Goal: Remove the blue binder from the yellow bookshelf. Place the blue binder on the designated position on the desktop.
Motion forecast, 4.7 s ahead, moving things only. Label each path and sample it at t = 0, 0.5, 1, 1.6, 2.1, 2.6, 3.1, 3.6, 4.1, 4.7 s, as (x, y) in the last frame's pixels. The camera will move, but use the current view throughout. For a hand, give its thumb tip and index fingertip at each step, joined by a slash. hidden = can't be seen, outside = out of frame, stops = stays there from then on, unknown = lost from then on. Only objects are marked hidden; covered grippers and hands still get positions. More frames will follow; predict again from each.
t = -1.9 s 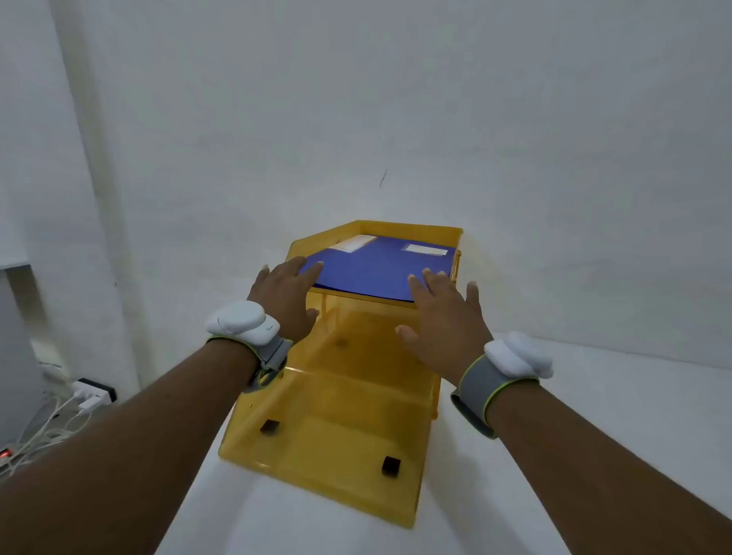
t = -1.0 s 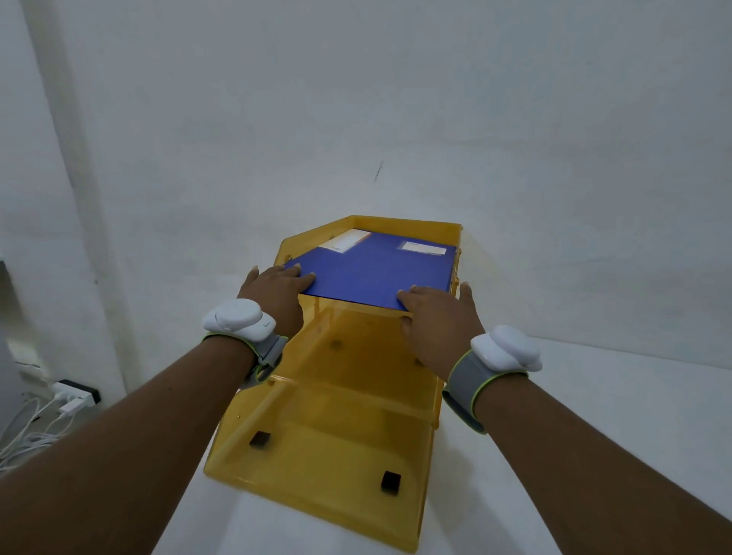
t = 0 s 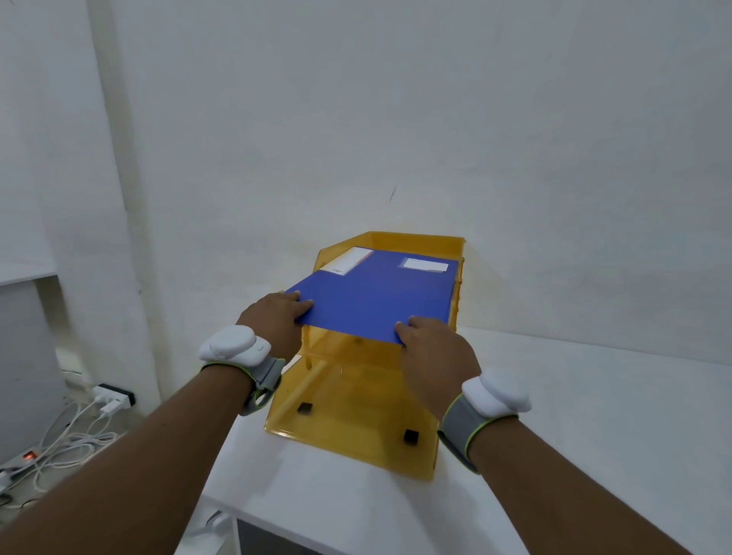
blue binder with white labels: (375, 291) (371, 299) (373, 319) (372, 333) (369, 335) (381, 308) (442, 285) (528, 286) (594, 331) (600, 391)
left hand: (299, 313)/(312, 292) (295, 327)/(291, 303) (315, 325)/(287, 346) (309, 333)/(292, 344) (309, 342)/(296, 351) (315, 319)/(310, 312) (361, 291)/(353, 283) (441, 300)/(421, 278) (507, 336)/(482, 313) (520, 388)/(507, 367)
right hand: (412, 334)/(400, 324) (398, 429)/(396, 382) (396, 424)/(398, 385) (418, 368)/(452, 349) (438, 355)/(440, 343) (448, 332)/(456, 319) (518, 307)/(548, 271) (621, 310)/(650, 272) (691, 354)/(692, 326) (687, 415)/(683, 394)

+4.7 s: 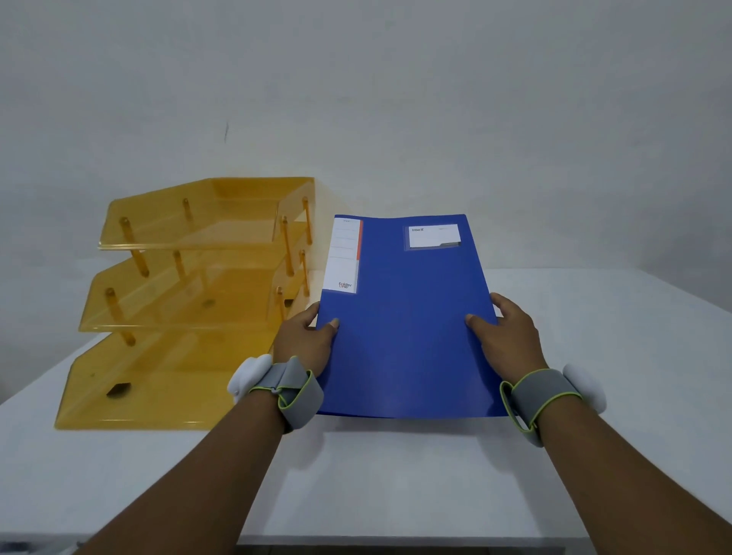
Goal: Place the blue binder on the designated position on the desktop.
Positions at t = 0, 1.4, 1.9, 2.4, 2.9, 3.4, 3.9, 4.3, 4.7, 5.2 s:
blue binder with white labels: (406, 306) (402, 361) (401, 363) (398, 363) (397, 361) (397, 359) (398, 356) (394, 340) (390, 319) (386, 305)
left hand: (337, 317)/(331, 300) (342, 359)/(330, 354) (341, 361)/(327, 358) (343, 366)/(323, 351) (355, 360)/(332, 340) (396, 394)/(363, 363) (397, 411)/(366, 375) (393, 389)/(364, 359) (387, 361)/(362, 338) (384, 342)/(362, 323)
right hand: (472, 312)/(473, 295) (462, 365)/(475, 379) (445, 370)/(478, 383) (444, 371)/(463, 371) (446, 363)/(463, 365) (407, 392)/(421, 368) (405, 404)/(415, 376) (401, 382)/(410, 359) (396, 354)/(404, 339) (394, 336)/(400, 323)

